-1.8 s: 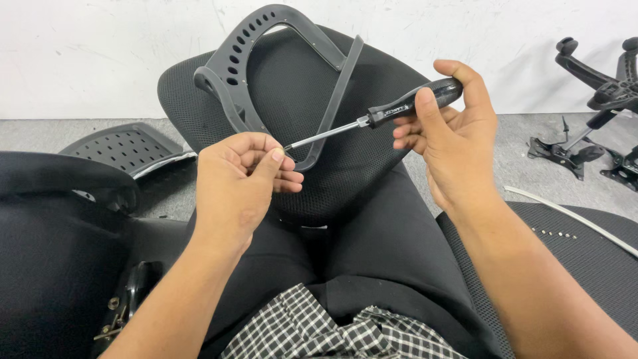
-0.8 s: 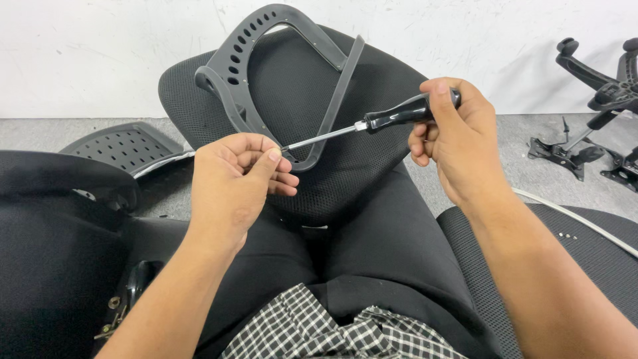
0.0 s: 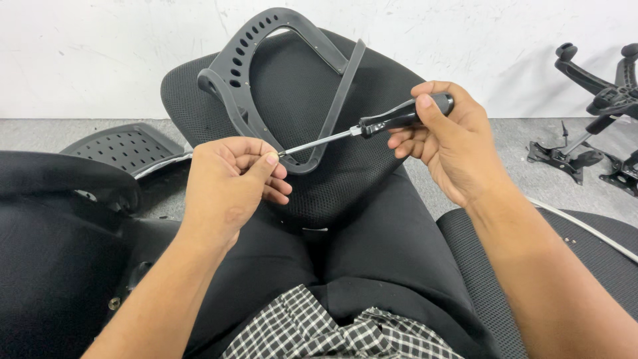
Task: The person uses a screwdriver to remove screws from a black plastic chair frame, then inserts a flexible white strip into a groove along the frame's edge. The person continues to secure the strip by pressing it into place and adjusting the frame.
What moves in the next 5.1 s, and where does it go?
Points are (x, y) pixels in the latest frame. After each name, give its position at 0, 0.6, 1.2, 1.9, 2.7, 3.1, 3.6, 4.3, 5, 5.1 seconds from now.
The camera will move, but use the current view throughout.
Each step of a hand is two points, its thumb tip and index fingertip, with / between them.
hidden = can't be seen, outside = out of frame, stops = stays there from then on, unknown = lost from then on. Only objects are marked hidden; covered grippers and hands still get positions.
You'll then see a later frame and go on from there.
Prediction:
black-handled screwdriver: (374, 125) (384, 107) (394, 98) (370, 103) (345, 93) (331, 89) (319, 85) (309, 84) stops
small metal screw: (280, 155) (294, 146) (298, 131) (289, 156) (286, 162) (283, 163) hidden hidden hidden hidden
left hand: (276, 151)/(283, 161) (253, 139)/(253, 157) (257, 132)/(277, 148) (261, 135)/(263, 144) (260, 137)/(262, 146) (262, 139)/(261, 146) (262, 138)/(262, 147) (279, 131)/(268, 148) (282, 134)/(268, 147) (283, 134)/(269, 148)
right hand: (426, 95)/(416, 91) (422, 77)/(436, 59) (440, 68)/(454, 48) (398, 77)/(424, 41) (355, 69)/(374, 15) (333, 70)/(347, 21) (319, 52)/outside (310, 39)/outside (317, 29)/outside (319, 29)/outside

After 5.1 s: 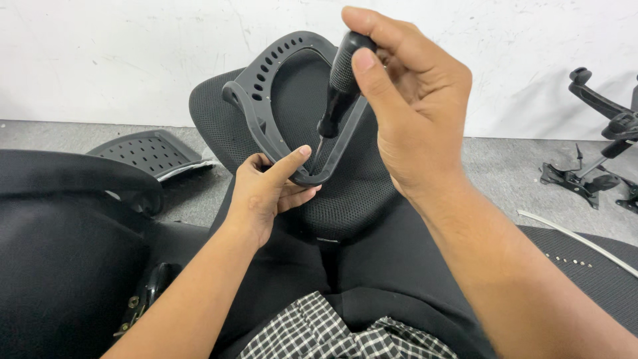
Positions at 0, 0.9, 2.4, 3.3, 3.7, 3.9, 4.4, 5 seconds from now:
right hand: (350, 56)/(351, 20) (350, 66)/(363, 22) (347, 71)/(359, 38) (364, 74)/(361, 32) (368, 75)/(372, 30) (349, 76)/(361, 27) (352, 73)/(364, 32) (351, 75)/(363, 45)

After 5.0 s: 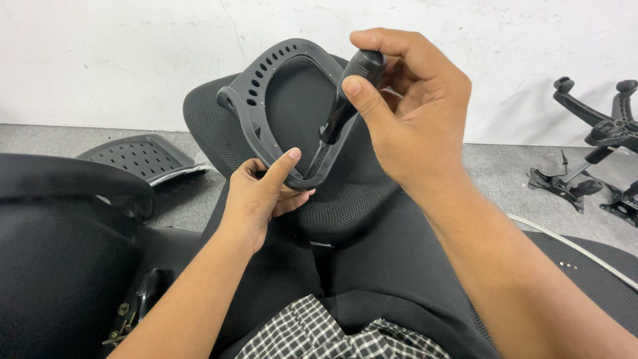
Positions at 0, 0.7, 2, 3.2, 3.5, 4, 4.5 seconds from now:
black-handled screwdriver: (343, 110) (355, 101) (310, 152) (312, 153) (315, 151) (322, 144) (371, 125)
black plastic armrest frame with holes: (60, 175) (60, 175) (60, 175) (65, 144) (81, 129) (63, 76) (155, 34)
left hand: (295, 150)/(281, 165) (294, 151)/(284, 166) (209, 147)/(185, 154) (73, 174)/(54, 135) (98, 159)/(78, 130) (73, 123)/(45, 91) (186, 97)/(175, 56)
right hand: (345, 81)/(357, 51) (362, 59)/(371, 45) (311, 168)/(313, 151) (310, 162)/(309, 164) (311, 161)/(311, 162) (317, 155)/(321, 156) (358, 128)/(358, 139)

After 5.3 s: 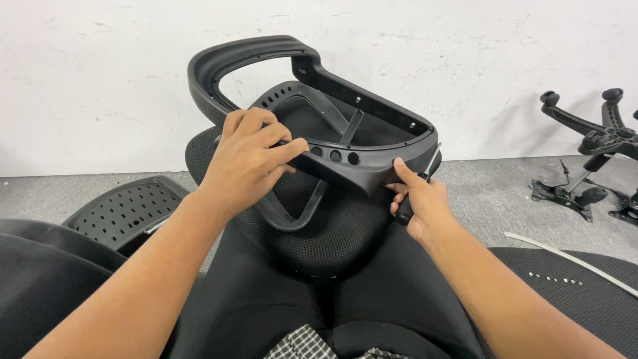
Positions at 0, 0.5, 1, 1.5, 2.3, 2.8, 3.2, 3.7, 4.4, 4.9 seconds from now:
black-handled screwdriver: (422, 181) (422, 170) (377, 161) (371, 156) (388, 153) (372, 155) (341, 166) (288, 181) (294, 174) (303, 170)
black plastic armrest frame with holes: (271, 103) (271, 103) (256, 123) (253, 120) (141, 136) (108, 151) (43, 169) (33, 155) (124, 126) (64, 166)
black plastic armrest frame with holes: (314, 150) (323, 147) (321, 148) (319, 148) (344, 144) (339, 148) (349, 152) (336, 160) stops
left hand: (291, 169)/(303, 149) (289, 164)/(290, 140) (253, 166)/(246, 172) (253, 166)/(258, 161) (142, 174)/(152, 170) (81, 177)/(103, 164) (20, 187)/(35, 186) (78, 204)/(87, 180) (147, 159)/(166, 154) (17, 82)/(17, 88)
right hand: (397, 161)/(398, 174) (388, 171)/(410, 172) (348, 176)/(363, 144) (347, 185)/(364, 139) (362, 182)/(388, 148) (350, 182)/(376, 144) (324, 183)/(336, 153) (265, 190)/(264, 190) (268, 204)/(268, 183) (285, 203)/(274, 172)

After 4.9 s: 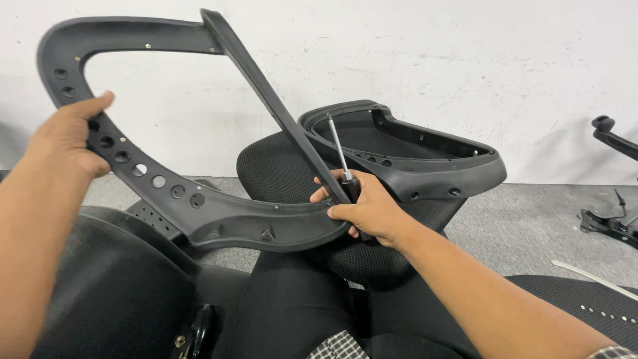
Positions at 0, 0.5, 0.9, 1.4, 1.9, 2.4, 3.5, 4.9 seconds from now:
black-handled screwdriver: (349, 182) (286, 169) (238, 158) (228, 170) (228, 194) (221, 225) (240, 231) (251, 226)
black plastic armrest frame with holes: (150, 168) (68, 146) (14, 151) (31, 163) (92, 191) (92, 208) (115, 248) (57, 230)
left hand: (106, 93)/(104, 98) outside outside outside (31, 212)/(10, 199) (17, 269)/outside (107, 272)/(33, 265) (182, 238)/(132, 225)
right hand: (332, 212)/(321, 182) (264, 192)/(266, 162) (212, 185)/(221, 133) (196, 192)/(216, 139) (205, 222)/(206, 163) (203, 257)/(198, 203) (219, 253)/(211, 221) (237, 239)/(231, 225)

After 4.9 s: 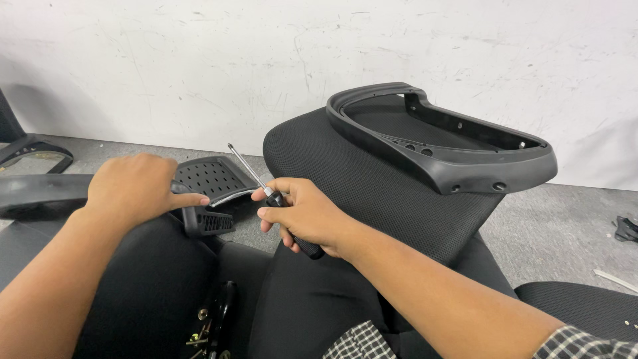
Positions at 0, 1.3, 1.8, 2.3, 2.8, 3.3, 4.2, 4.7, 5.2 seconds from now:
black-handled screwdriver: (276, 201) (294, 192) (297, 190) (294, 192) (296, 192) (298, 193) (335, 179) (398, 162) (427, 174)
black plastic armrest frame with holes: (90, 191) (138, 179) (126, 188) (116, 208) (80, 217) (106, 212) (130, 216) (164, 205) (164, 205)
left hand: (206, 209)/(158, 193) (160, 185)/(115, 168) (139, 207)/(87, 173) (114, 222)/(66, 214) (199, 233)/(152, 203) (184, 237)/(129, 220) (190, 203)/(159, 204) (305, 180)/(287, 164) (409, 152)/(409, 165)
right hand: (262, 213)/(255, 200) (280, 201)/(274, 191) (285, 200)/(278, 190) (284, 201)/(277, 191) (285, 202)/(278, 192) (286, 203)/(280, 192) (322, 188)/(317, 174) (400, 179)/(391, 150) (424, 190)/(423, 157)

